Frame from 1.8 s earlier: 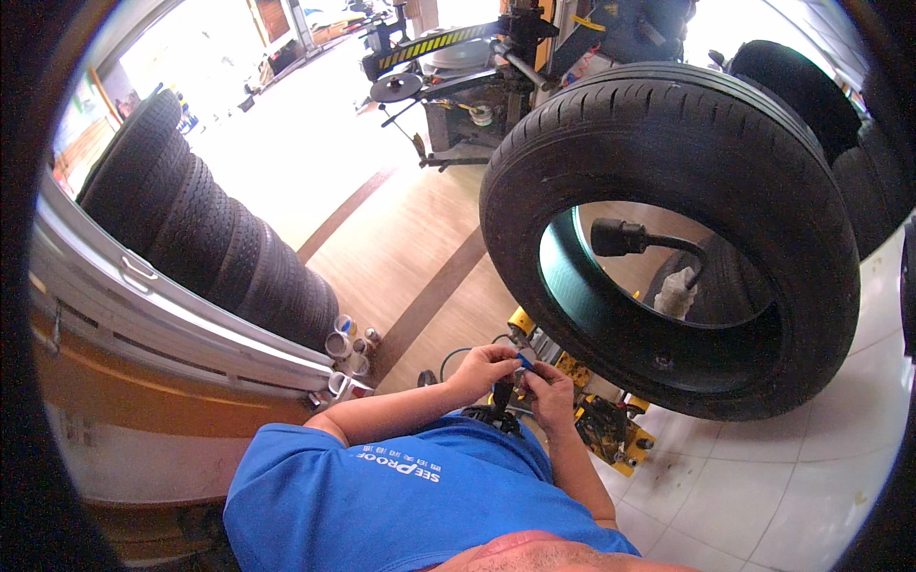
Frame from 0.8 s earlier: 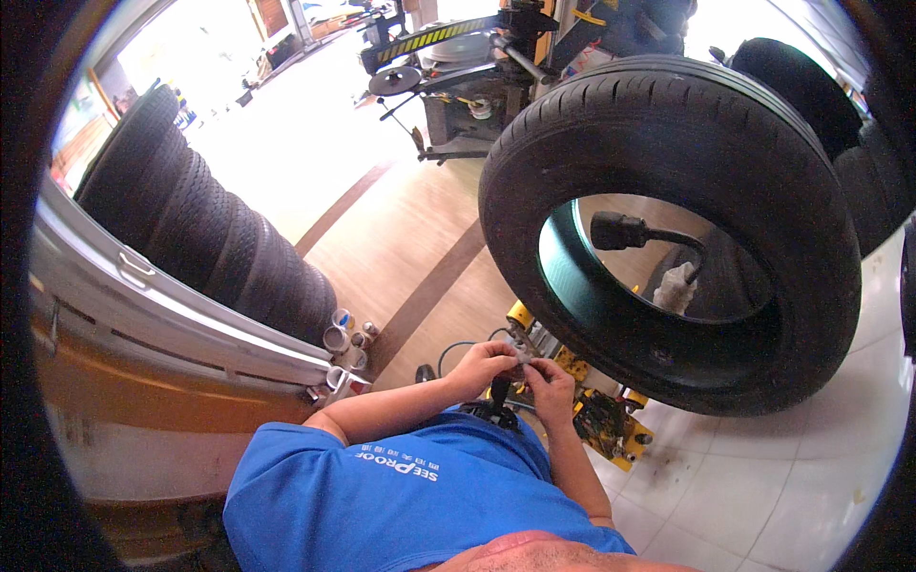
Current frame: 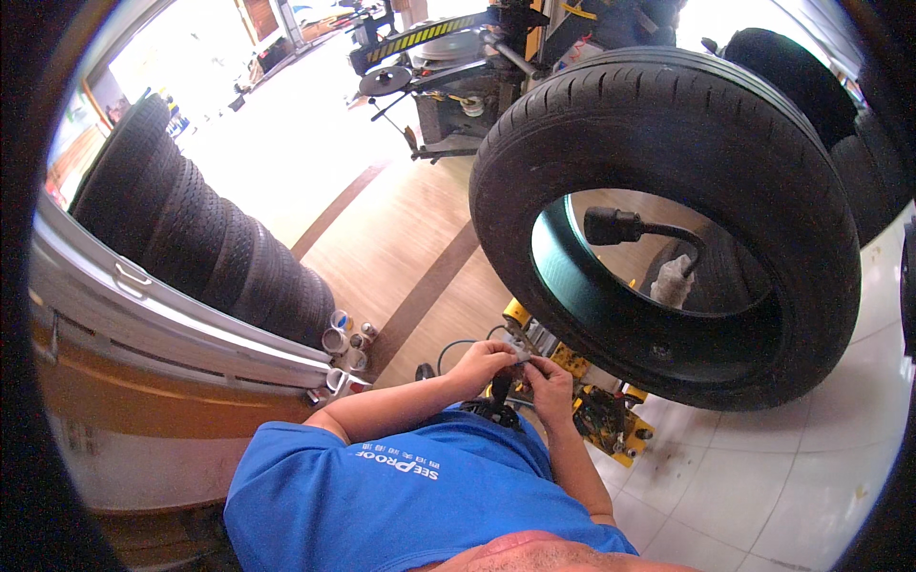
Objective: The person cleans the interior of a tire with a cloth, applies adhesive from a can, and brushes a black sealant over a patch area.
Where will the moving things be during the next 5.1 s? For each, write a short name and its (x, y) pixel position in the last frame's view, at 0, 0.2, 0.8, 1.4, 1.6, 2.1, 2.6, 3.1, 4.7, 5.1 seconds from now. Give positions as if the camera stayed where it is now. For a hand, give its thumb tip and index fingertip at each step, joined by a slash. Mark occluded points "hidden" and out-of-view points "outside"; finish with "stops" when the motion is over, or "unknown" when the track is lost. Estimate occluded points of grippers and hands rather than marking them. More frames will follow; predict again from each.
round grey tire patch: (520, 359) (520, 359) (521, 359) (525, 362) (517, 363) (521, 365) (521, 363) (485, 289) (422, 350) (415, 383)
blue patch backing film: hidden hidden hidden hidden hidden hidden hidden (497, 284) (563, 117) hidden
left hand: (516, 355)/(520, 359) (516, 357)/(521, 360) (518, 359)/(521, 361) (522, 369)/(522, 362) (522, 368)/(522, 355) (520, 369)/(518, 362) (517, 369)/(517, 362) (480, 295)/(483, 290) (412, 360)/(415, 350) (422, 399)/(427, 390)
right hand: (527, 367)/(524, 361) (527, 366)/(524, 361) (526, 366)/(522, 361) (532, 364)/(529, 365) (533, 363)/(534, 361) (530, 365)/(531, 361) (531, 364)/(532, 360) (500, 284)/(500, 283) (561, 117)/(564, 127) (555, 88)/(556, 86)

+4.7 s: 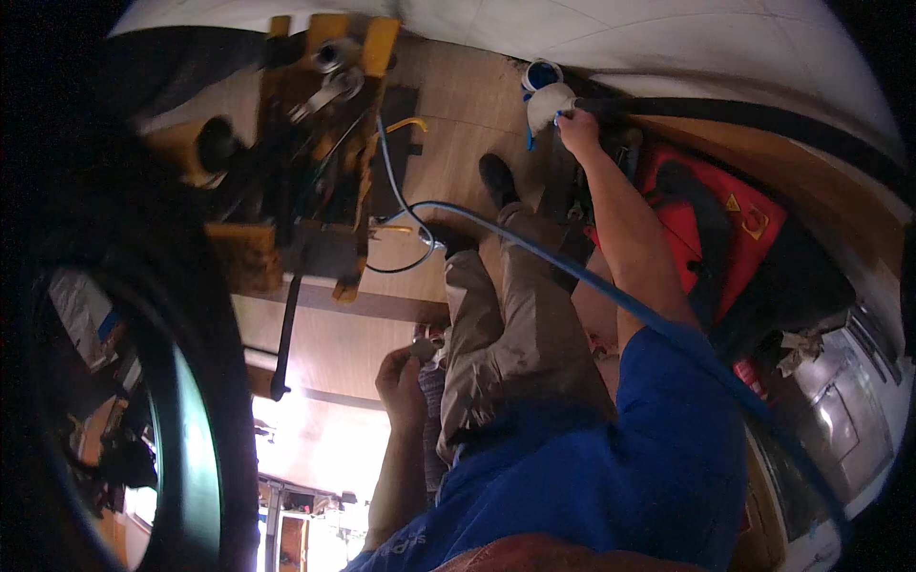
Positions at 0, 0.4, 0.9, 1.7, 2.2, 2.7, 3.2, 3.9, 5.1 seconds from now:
round grey tire patch: (422, 350) (415, 383) (405, 399) (485, 388) (329, 370) (321, 375) (330, 336) (335, 348) (344, 352)
left hand: (412, 360)/(415, 350) (422, 399)/(427, 390) (414, 412)/(419, 401) (479, 391)/(482, 386) (331, 382)/(329, 376) (321, 388)/(323, 377) (332, 350)/(330, 342) (335, 360)/(335, 351) (345, 364)/(344, 356)
right hand: (560, 117)/(563, 127) (554, 88)/(556, 86) (583, 106)/(578, 94) (529, 310)/(530, 314) (472, 299)/(472, 296) (408, 272)/(417, 260) (321, 165)/(328, 161) (332, 185)/(338, 171) (333, 182)/(341, 171)

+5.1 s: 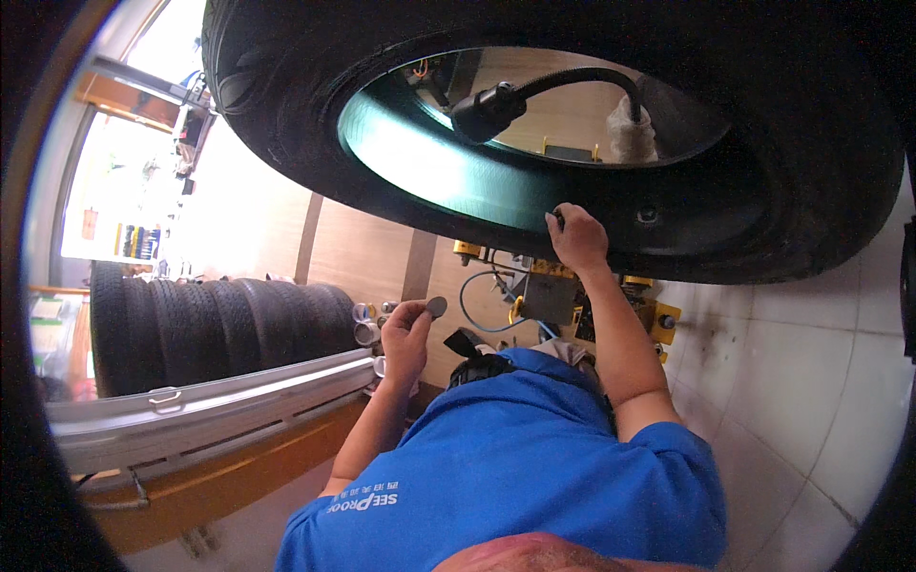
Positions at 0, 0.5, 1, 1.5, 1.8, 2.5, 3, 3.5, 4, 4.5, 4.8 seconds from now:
round grey tire patch: (435, 306) (439, 305) (442, 304) (437, 241) (455, 237) (462, 215) (433, 179) (447, 139) (435, 143) (421, 153) (425, 148)
left hand: (427, 312)/(431, 307) (429, 312)/(433, 306) (433, 313)/(436, 307) (424, 259)/(426, 247) (437, 251)/(446, 239) (453, 206)/(449, 201) (422, 166)/(415, 167) (447, 147)/(431, 137) (442, 145)/(423, 140) (421, 159)/(407, 152) (429, 149)/(412, 144)
right hand: (552, 216)/(562, 215) (551, 215)/(562, 212) (551, 216)/(562, 211) (499, 233)/(497, 234) (472, 240)/(467, 250) (472, 220)/(471, 224) (439, 181)/(435, 186) (444, 133)/(450, 142) (433, 139)/(433, 144) (414, 148)/(423, 155) (415, 141)/(426, 149)

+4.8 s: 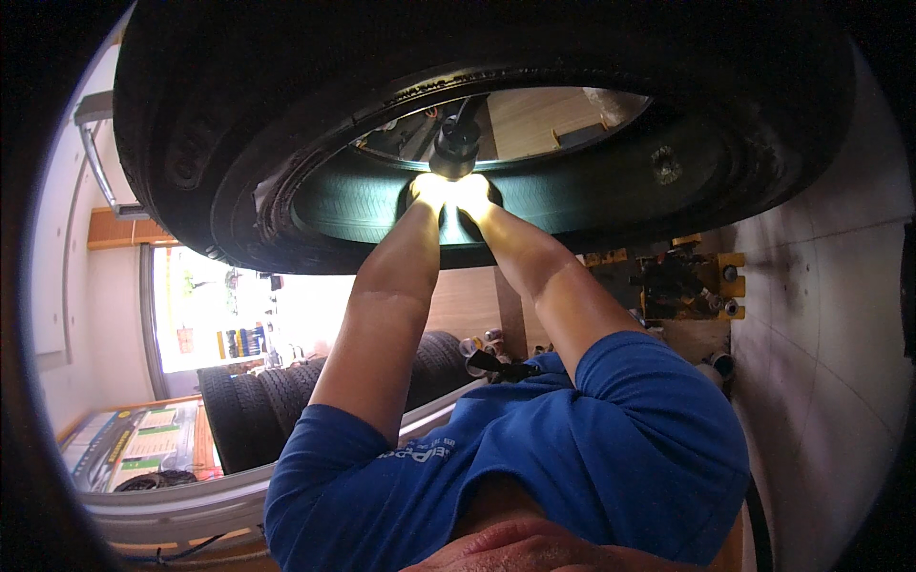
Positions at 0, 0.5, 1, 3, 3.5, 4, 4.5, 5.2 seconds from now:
round grey tire patch: (451, 187) (454, 195) (481, 143) (467, 201) (467, 201) (467, 201) (467, 201) hidden
stitcher roller with red and black handle: hidden hidden hidden hidden hidden (655, 271) (554, 191) (565, 208)
left hand: (455, 188)/(440, 188) (460, 201)/(442, 200) (484, 156)/(466, 149) (374, 238)/(325, 236) (390, 250)/(336, 246) (397, 249)/(341, 244) stops
right hand: (438, 186)/(452, 188) (452, 191)/(469, 195) (480, 140)/(497, 143) (482, 241)/(503, 237) (687, 278)/(707, 254) (651, 275)/(666, 244) (547, 186)/(559, 178) (581, 213)/(576, 192)

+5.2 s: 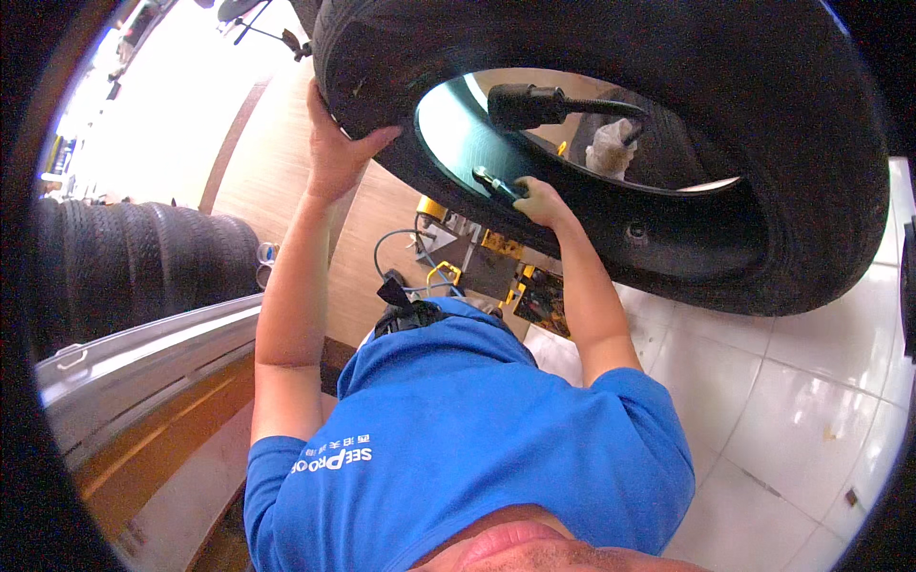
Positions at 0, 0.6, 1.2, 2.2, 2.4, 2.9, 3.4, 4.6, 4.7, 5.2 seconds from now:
stitcher roller with red and black handle: (501, 189) (479, 139) (483, 143) (484, 144) (488, 151) (474, 146) (475, 153) stops
right hand: (515, 203)/(517, 183) (476, 153)/(484, 145) (488, 161)/(487, 151) (488, 153)/(484, 147) (496, 164)/(496, 165) (483, 154)/(487, 155) (479, 153)/(480, 151) (470, 143)/(465, 130) stops

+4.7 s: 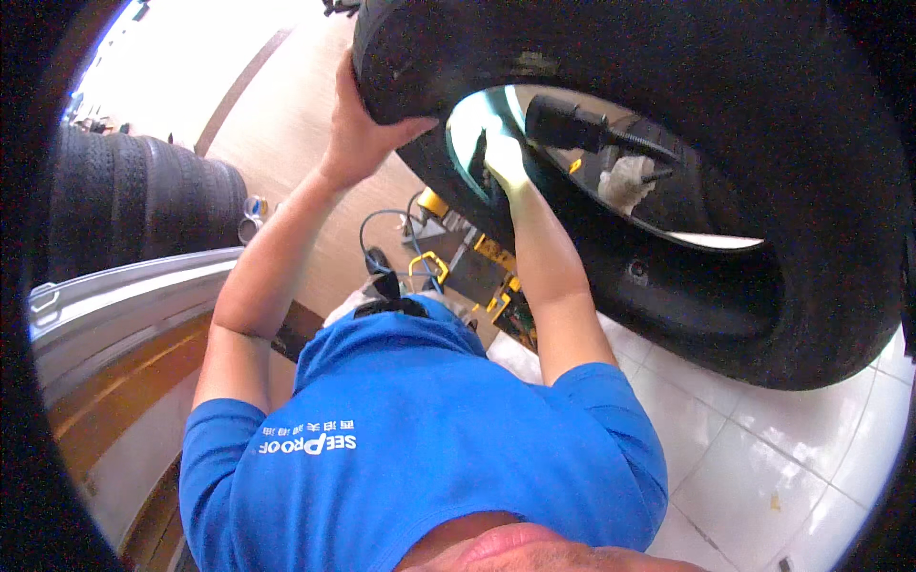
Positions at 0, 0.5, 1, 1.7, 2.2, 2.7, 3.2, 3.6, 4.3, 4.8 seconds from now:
stitcher roller with red and black handle: (487, 154) (487, 155) (488, 161) (494, 163) (536, 172) (530, 155) (535, 149) (536, 155) (534, 149) (532, 158)
left hand: (429, 115)/(358, 45) (431, 117)/(362, 45) (429, 124)/(363, 52) (428, 118)/(348, 49) (444, 88)/(373, 16) (461, 72)/(393, 1) (456, 80)/(392, 13) (453, 84)/(387, 14) (440, 97)/(373, 29) (439, 96)/(368, 29)
right hand: (485, 139)/(482, 125) (486, 136)/(482, 126) (493, 138)/(486, 128) (490, 147)/(496, 164) (523, 171)/(529, 170) (522, 150)/(527, 146) (521, 143)/(526, 143) (528, 150)/(529, 148) stops

